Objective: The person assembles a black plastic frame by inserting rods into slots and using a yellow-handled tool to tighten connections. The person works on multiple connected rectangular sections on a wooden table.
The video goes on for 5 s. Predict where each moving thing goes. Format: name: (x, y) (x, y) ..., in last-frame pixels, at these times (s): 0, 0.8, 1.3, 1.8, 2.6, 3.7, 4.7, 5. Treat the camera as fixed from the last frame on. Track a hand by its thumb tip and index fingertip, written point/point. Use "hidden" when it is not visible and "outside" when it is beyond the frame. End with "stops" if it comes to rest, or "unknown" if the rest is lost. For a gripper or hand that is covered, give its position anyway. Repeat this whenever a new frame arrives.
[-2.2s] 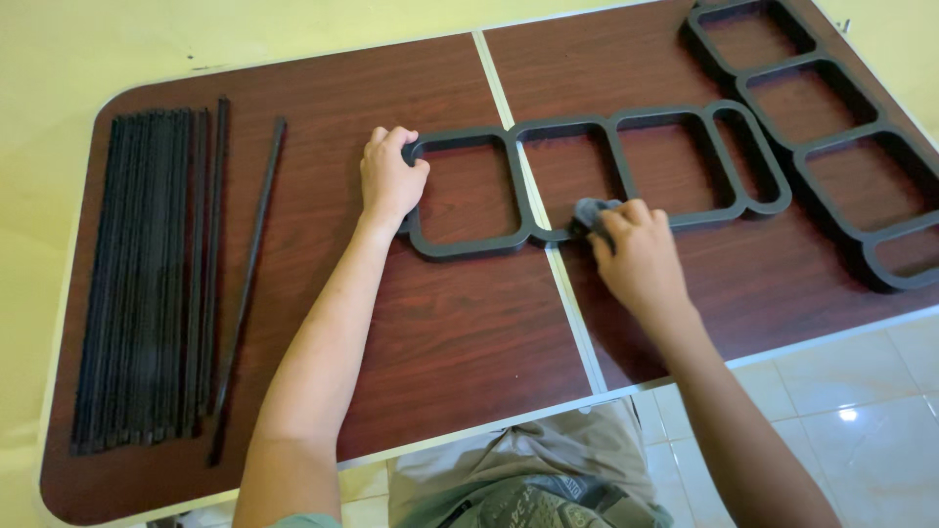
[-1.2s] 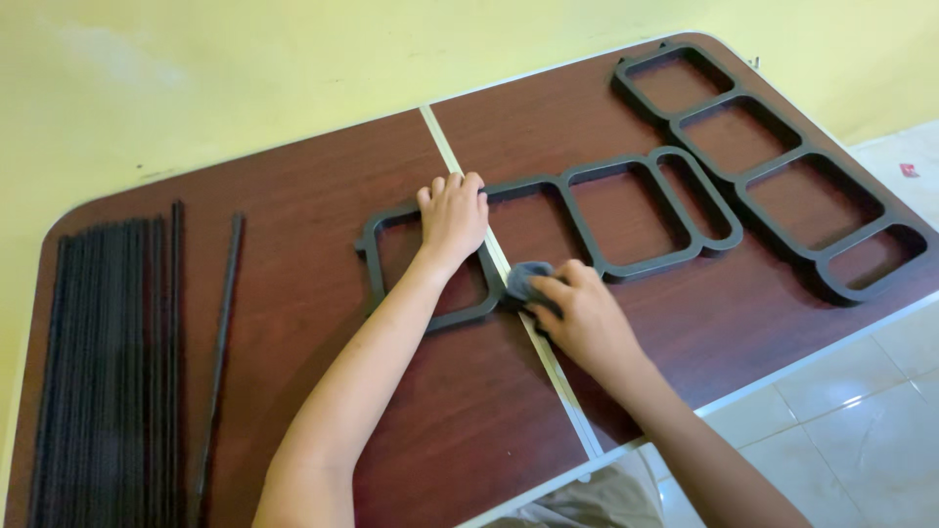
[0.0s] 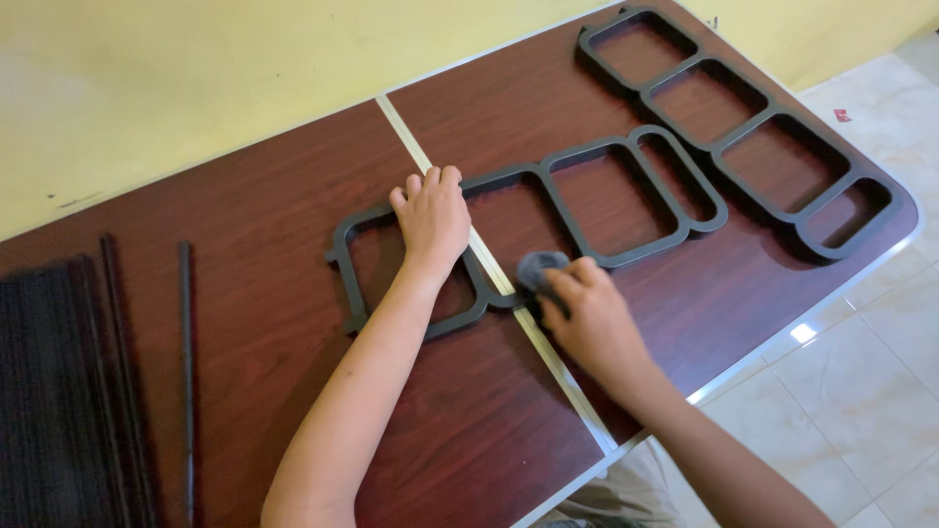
black plastic rack side frame: (530, 235) (535, 234) (538, 233) (535, 232) (536, 230) (528, 232) (488, 244) (490, 247)
gray and yellow cloth: (541, 274) (540, 276) (529, 285) (495, 299) (575, 240) (529, 193) (419, 207) (453, 199)
left hand: (456, 194)/(456, 185) (459, 193)/(458, 183) (459, 194)/(458, 183) (456, 192)/(457, 187) (399, 218)/(410, 192) (379, 235)/(399, 207) (333, 277)/(331, 255) (334, 280)/(334, 252)
right hand: (546, 303)/(543, 273) (549, 297)/(550, 273) (542, 315)/(515, 288) (503, 333)/(476, 306) (583, 251)/(570, 225) (538, 204)/(522, 179) (432, 213)/(423, 195) (446, 178)/(445, 175)

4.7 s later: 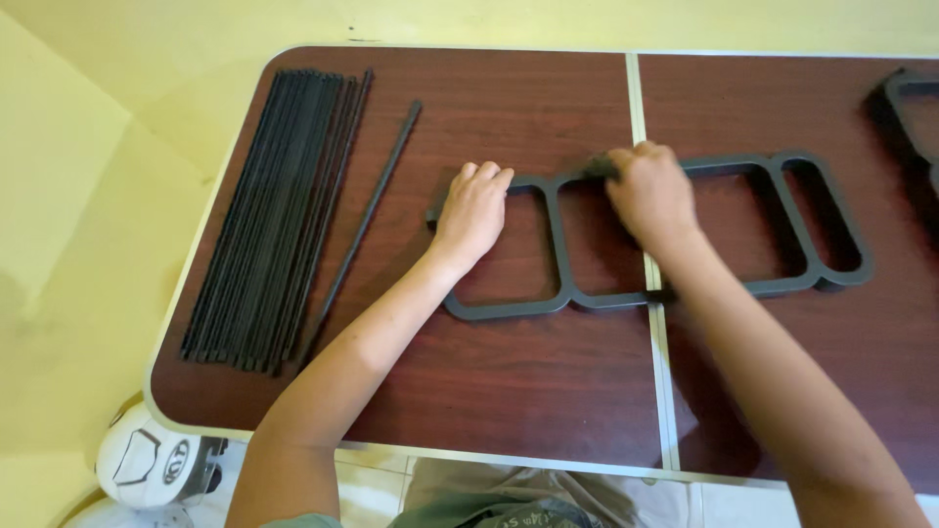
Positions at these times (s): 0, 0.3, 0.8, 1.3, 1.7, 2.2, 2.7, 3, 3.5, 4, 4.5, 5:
black plastic rack side frame: (648, 235) (649, 238) (636, 253) (654, 266) (664, 256) (663, 253) (660, 258) (657, 255) (669, 257) (675, 255) (672, 256) (665, 257)
gray and yellow cloth: (605, 170) (640, 180) (576, 179) (673, 207) (592, 211) (632, 211) (599, 198) (640, 174) (601, 224) (591, 195) (633, 305) (706, 309)
left hand: (501, 189)/(510, 172) (501, 193)/(514, 170) (514, 191)/(527, 173) (547, 184)/(563, 168) (548, 177)/(567, 162) (549, 176)/(565, 162) (553, 178)/(571, 164) (555, 177)/(571, 160) (559, 176)/(575, 161) (552, 176)/(571, 159) stops
right hand: (613, 181)/(616, 161) (645, 157)/(646, 154) (592, 181)/(591, 181) (673, 211)/(683, 202) (606, 187)/(608, 184) (631, 218)/(630, 194) (609, 205)/(605, 200) (652, 180)/(650, 173) (595, 242)/(592, 238) (599, 200)/(594, 195) (648, 335)/(630, 304) (696, 332)/(699, 298)

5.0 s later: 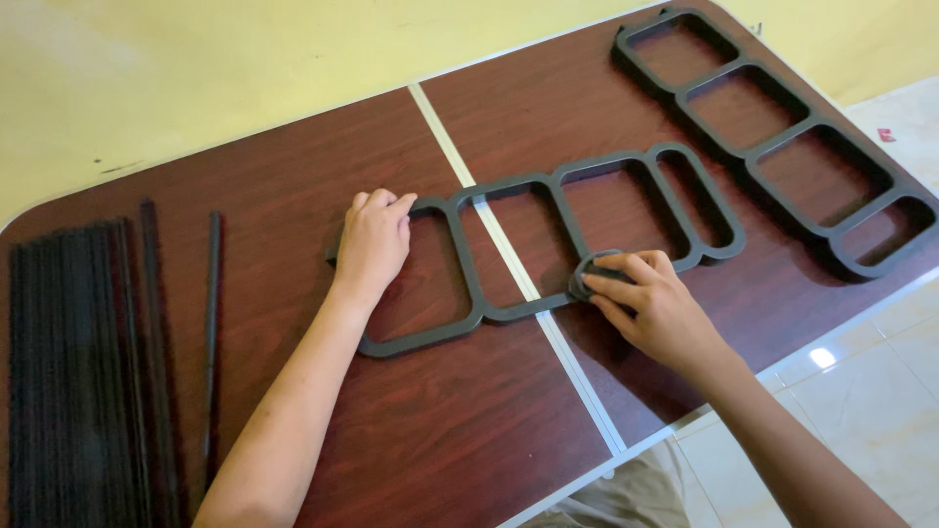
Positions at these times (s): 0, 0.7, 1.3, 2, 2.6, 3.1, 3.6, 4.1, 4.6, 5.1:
black plastic rack side frame: (540, 243) (539, 247) (548, 225) (548, 225) (542, 253) (540, 249) (531, 240) (537, 236) stops
gray and yellow cloth: (596, 276) (633, 272) (664, 286) (695, 368) (583, 181) (621, 197) (624, 219) (629, 235) (626, 208) (631, 212)
left hand: (406, 214)/(415, 196) (420, 212)/(417, 182) (630, 289)/(655, 256) (649, 313)/(690, 317) (508, 189)/(496, 166) (509, 198)/(516, 181) (510, 190)/(518, 171) (521, 190)/(529, 171) (525, 191)/(536, 173) (525, 191)/(535, 174)
right hand: (598, 299)/(586, 269) (628, 291)/(622, 247) (642, 308)/(675, 265) (692, 335)/(642, 326) (593, 198)/(573, 171) (558, 221)/(567, 221) (559, 244)/(567, 243) (563, 252)/(570, 257) (559, 220)/(565, 227) (561, 214)/(559, 219)

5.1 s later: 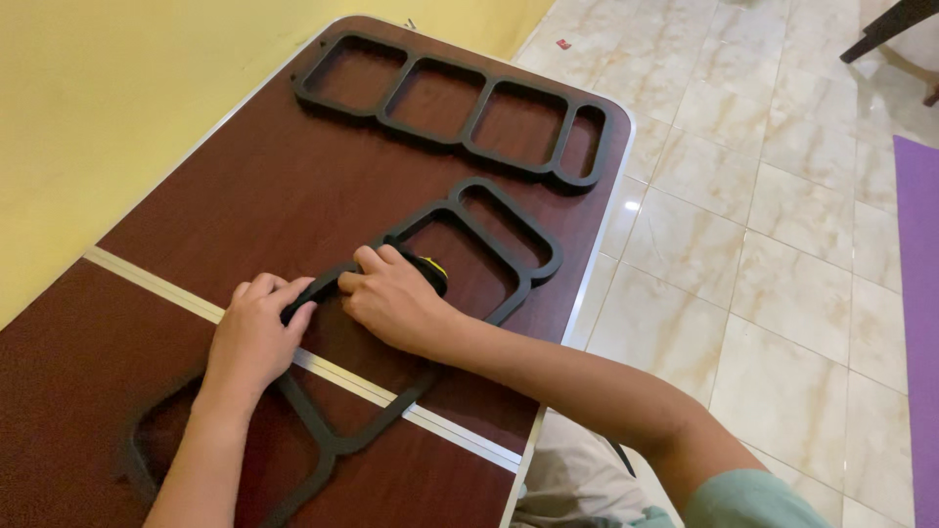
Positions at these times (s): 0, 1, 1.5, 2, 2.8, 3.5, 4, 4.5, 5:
black plastic rack side frame: (358, 345) (360, 342) (364, 344) (365, 348) (373, 355) (389, 349) (392, 350) (404, 351) (389, 350)
gray and yellow cloth: (418, 268) (464, 304) (435, 280) (462, 307) (389, 291) (412, 292) (288, 352) (328, 336) (309, 375)
left hand: (311, 306)/(311, 281) (313, 305)/(315, 277) (314, 309)/(315, 287) (317, 312)/(316, 291) (291, 298)/(303, 277) (290, 349)/(297, 308) (283, 330)/(293, 306) (285, 307)/(300, 301) (318, 321)/(303, 306)
right hand: (356, 313)/(359, 316) (405, 350)/(402, 352) (372, 311)/(355, 311) (403, 333)/(388, 334) (332, 329)/(322, 328) (364, 304)/(347, 296) (309, 373)/(297, 359) (344, 344)/(336, 331) (335, 392)/(322, 385)

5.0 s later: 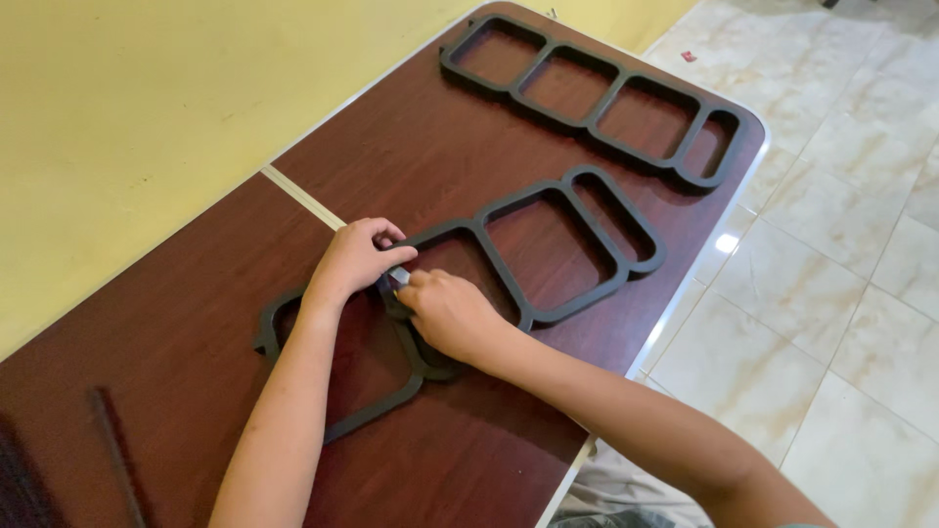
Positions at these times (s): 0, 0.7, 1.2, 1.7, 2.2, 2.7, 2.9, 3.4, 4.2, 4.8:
black plastic rack side frame: (467, 295) (446, 286) (451, 251) (475, 267) (455, 240) (439, 246) (446, 238) (432, 243) stops
gray and yellow cloth: (399, 296) (423, 342) (408, 304) (437, 333) (411, 319) (389, 313) (406, 295) (423, 281) (398, 314) (410, 311)
left hand: (409, 256)/(398, 242) (402, 233)/(387, 222) (407, 224)/(396, 200) (416, 248)/(394, 220) (392, 263)/(391, 223) (377, 258)/(379, 211) (380, 260)/(386, 210) (381, 253)/(378, 206) (375, 254)/(381, 206) (369, 250)/(381, 204)
right hand: (417, 317)/(408, 308) (430, 340)/(421, 331) (422, 328)/(402, 289) (432, 324)/(416, 297) (432, 344)/(402, 307) (407, 323)/(379, 299) (436, 304)/(401, 281) (439, 300)/(418, 263) (417, 326)/(392, 292) (409, 298)/(391, 280)

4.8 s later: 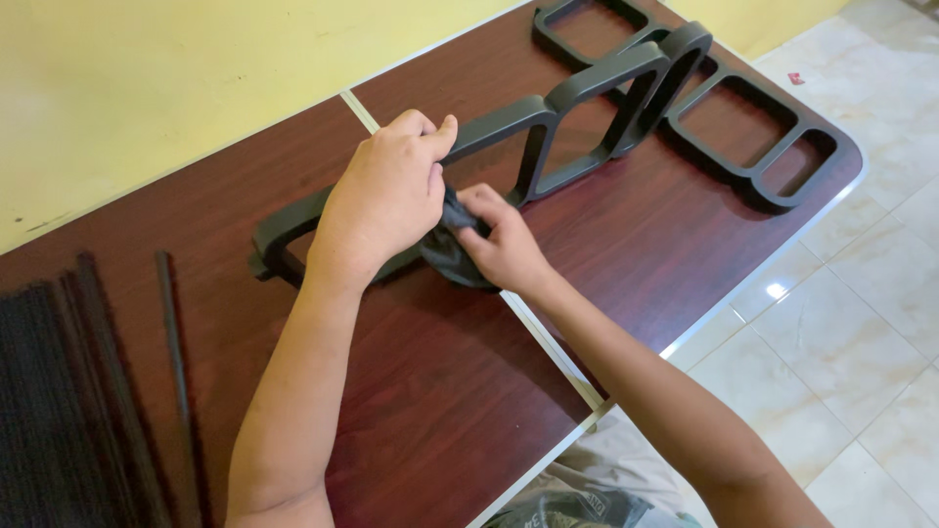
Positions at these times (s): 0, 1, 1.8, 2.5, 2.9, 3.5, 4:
black plastic rack side frame: (496, 170) (483, 163) (487, 156) (488, 172) (493, 171) (488, 173) (476, 166)
gray and yellow cloth: (456, 242) (508, 166) (483, 210) (470, 223) (525, 218) (548, 143) (561, 133)
right hand: (458, 229)/(445, 208) (511, 189)/(494, 159) (502, 229)/(480, 198) (464, 187)/(445, 172) (529, 184)/(510, 170) (539, 173)/(507, 153) (534, 163)/(506, 126)

